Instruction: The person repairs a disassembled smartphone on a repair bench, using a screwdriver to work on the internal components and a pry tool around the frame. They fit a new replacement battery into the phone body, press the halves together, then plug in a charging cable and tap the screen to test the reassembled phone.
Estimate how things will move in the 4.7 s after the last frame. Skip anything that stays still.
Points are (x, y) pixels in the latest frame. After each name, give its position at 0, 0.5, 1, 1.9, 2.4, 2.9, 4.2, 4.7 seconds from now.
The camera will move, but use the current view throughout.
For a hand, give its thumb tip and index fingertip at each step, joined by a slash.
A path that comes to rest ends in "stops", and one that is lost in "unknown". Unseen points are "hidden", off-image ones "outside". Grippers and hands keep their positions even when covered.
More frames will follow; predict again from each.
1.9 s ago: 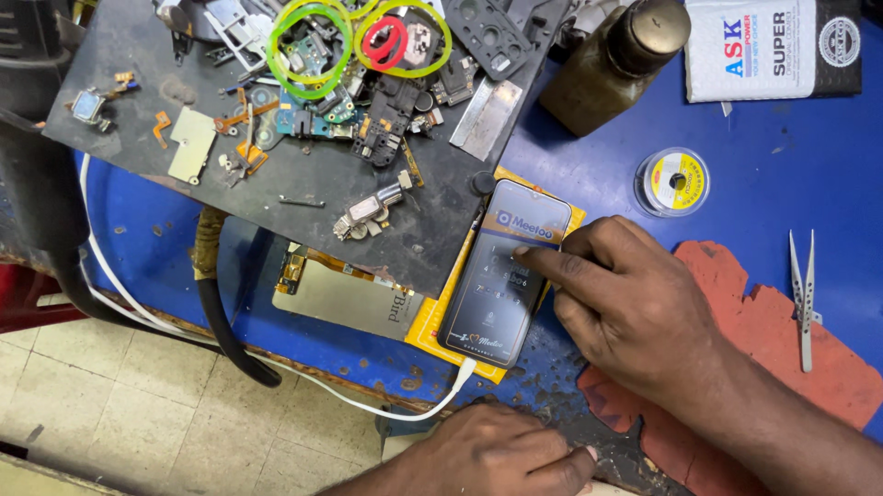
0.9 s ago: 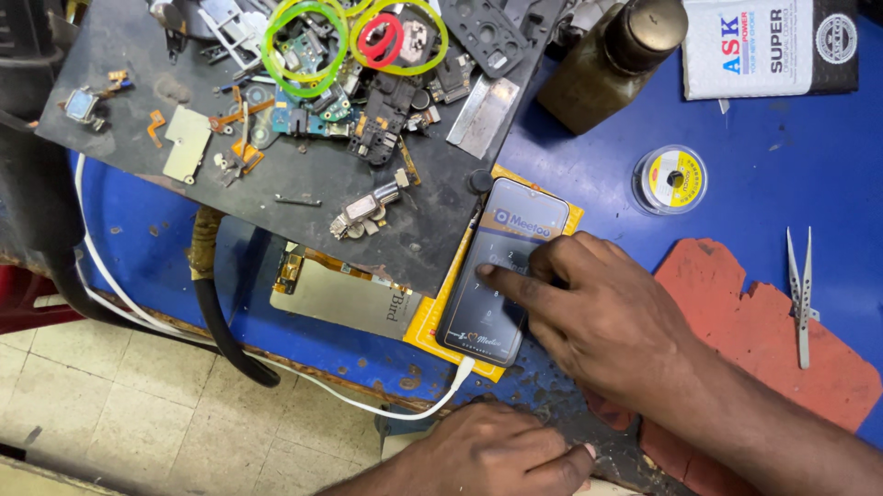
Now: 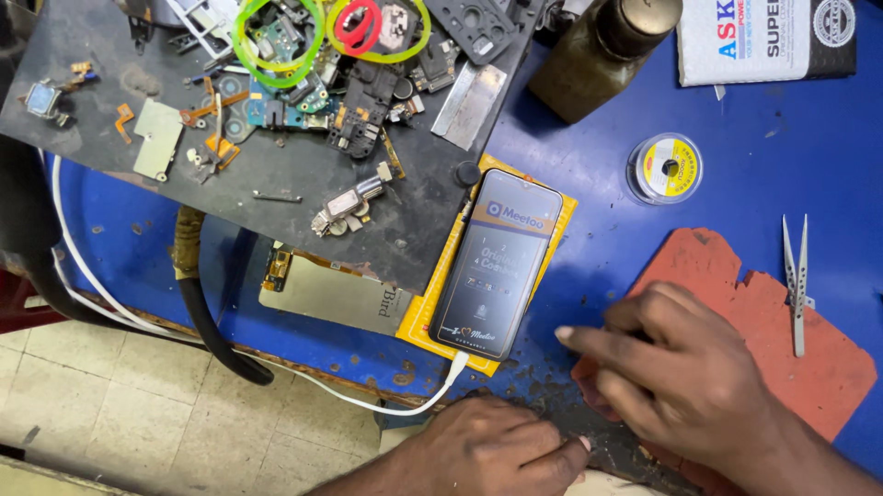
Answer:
left hand: (554, 472)/(570, 451) (548, 454)/(567, 436) (464, 345)/(455, 289) (449, 338)/(442, 273) (413, 307)/(422, 268) (443, 310)/(439, 251) (466, 319)/(437, 233) (486, 319)/(446, 228)
right hand: (612, 365)/(577, 333) (695, 434)/(674, 403) (719, 418)/(717, 404) (712, 386)/(705, 375) unknown

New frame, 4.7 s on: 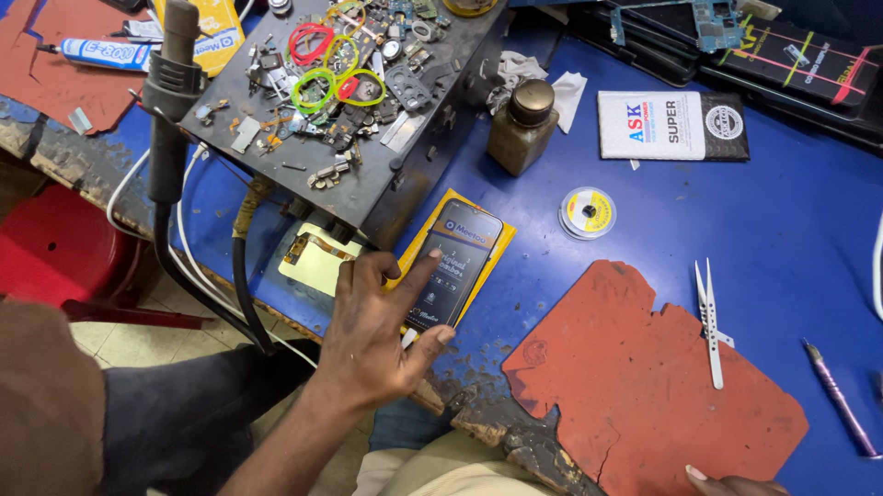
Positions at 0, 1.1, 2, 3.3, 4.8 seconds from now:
left hand: (454, 328)/(432, 253) (446, 334)/(430, 274) (448, 329)/(429, 264) (412, 325)/(409, 293) (524, 374)/(525, 321)
right hand: (687, 472)/(673, 446) (700, 486)/(672, 450) (704, 479)/(678, 450) outside/(706, 469) outside/(690, 478)

